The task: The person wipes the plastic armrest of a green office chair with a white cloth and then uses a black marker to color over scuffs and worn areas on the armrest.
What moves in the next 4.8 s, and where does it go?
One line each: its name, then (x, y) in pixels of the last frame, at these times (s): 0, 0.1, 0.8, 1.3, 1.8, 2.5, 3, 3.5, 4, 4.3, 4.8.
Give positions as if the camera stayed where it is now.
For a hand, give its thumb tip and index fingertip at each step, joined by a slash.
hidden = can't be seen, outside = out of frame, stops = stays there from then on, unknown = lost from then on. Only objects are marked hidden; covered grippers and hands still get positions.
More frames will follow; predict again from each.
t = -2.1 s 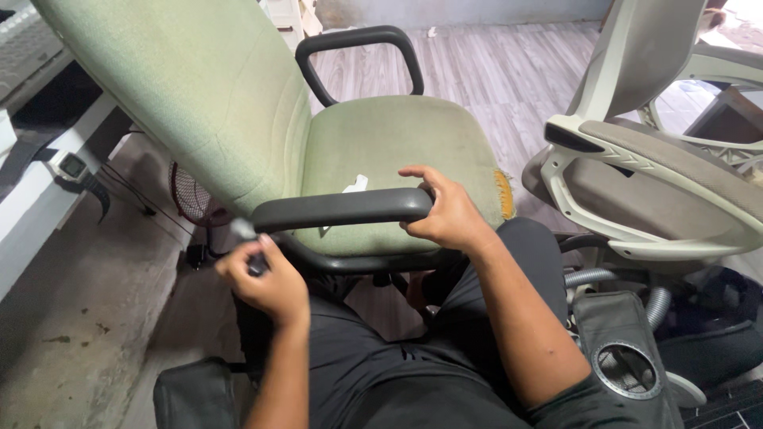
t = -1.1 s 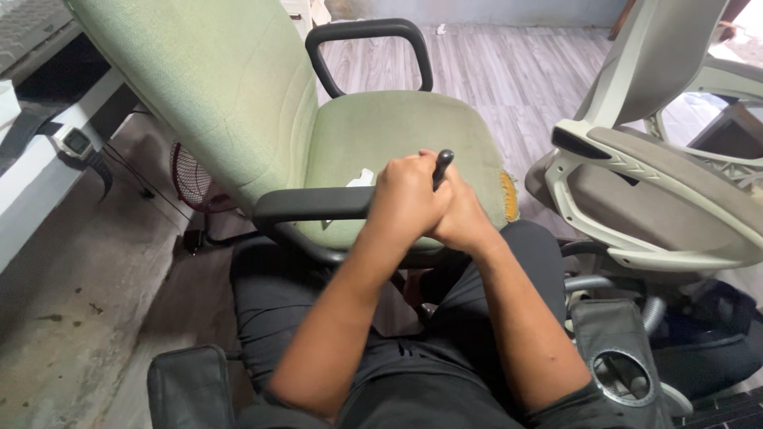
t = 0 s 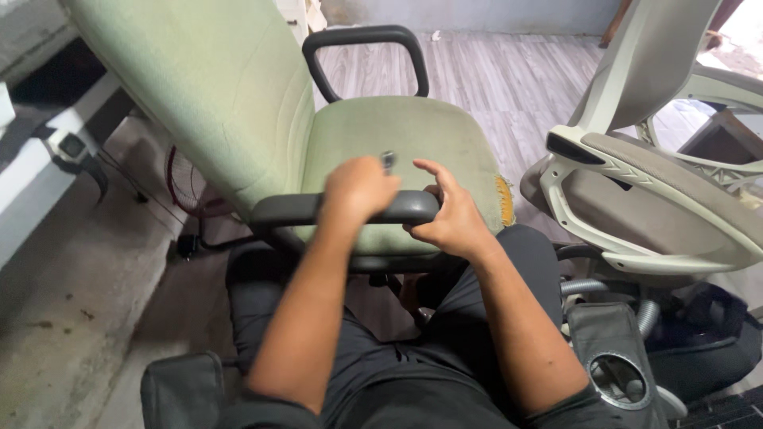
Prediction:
black marker-like brush with white tip: (386, 166) (391, 164) (334, 157) (383, 187) (376, 186) (310, 184) (322, 180) (400, 189) (442, 181) (455, 192) (531, 197)
green office chair: (330, 155) (330, 155) (330, 155) (330, 155) (330, 155) (330, 155) (313, 147) (321, 153) (331, 154) stops
left hand: (386, 182)/(374, 186) (385, 181)/(374, 184) (339, 184)/(325, 182) (381, 194)/(370, 191) (387, 195)/(372, 197) (318, 213)/(293, 187) (270, 197)/(291, 197) (356, 219)/(358, 214) (370, 223)/(365, 232) (392, 209)/(396, 207) (450, 192)/(447, 186)
right hand: (409, 229)/(416, 161) (409, 227)/(417, 159) (411, 227)/(419, 160) (410, 227)/(416, 161) (410, 227)/(412, 163) (309, 201)/(301, 178) (314, 192)/(318, 180) (382, 197)/(399, 187) (418, 193)/(435, 185) (430, 205)/(444, 194) (515, 180)/(531, 185)

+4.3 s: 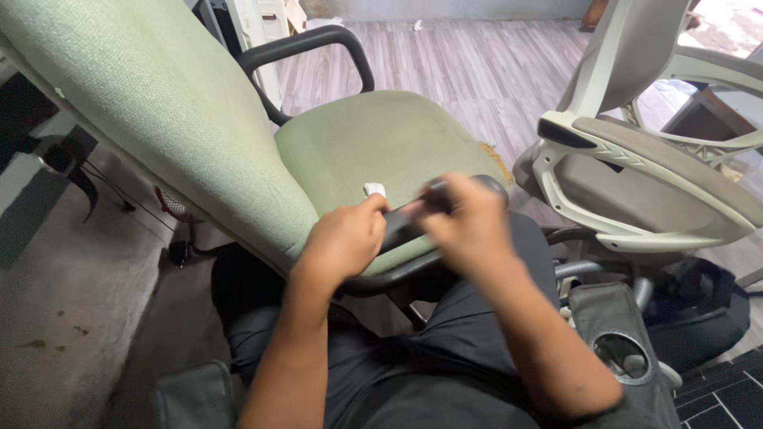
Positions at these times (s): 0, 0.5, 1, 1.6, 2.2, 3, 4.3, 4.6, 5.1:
black marker-like brush with white tip: (439, 195) (516, 194) (434, 240) (507, 206) (521, 192) (412, 178) (346, 292) (366, 228) (526, 160)
left hand: (377, 217)/(382, 214) (434, 195)/(432, 188) (424, 196)/(428, 192) (419, 193)/(421, 190) (420, 193)/(428, 185) (352, 192)/(365, 179) (315, 175)/(403, 185) (338, 149)/(410, 164) (372, 193)/(383, 193)
right hand: (415, 210)/(428, 198) (498, 178)/(514, 182) (413, 233)/(436, 232) (490, 193)/(504, 199) (506, 179)/(521, 183) (401, 198)/(407, 177) (341, 285)/(340, 277) (356, 240)/(367, 225) (500, 174)/(504, 172)

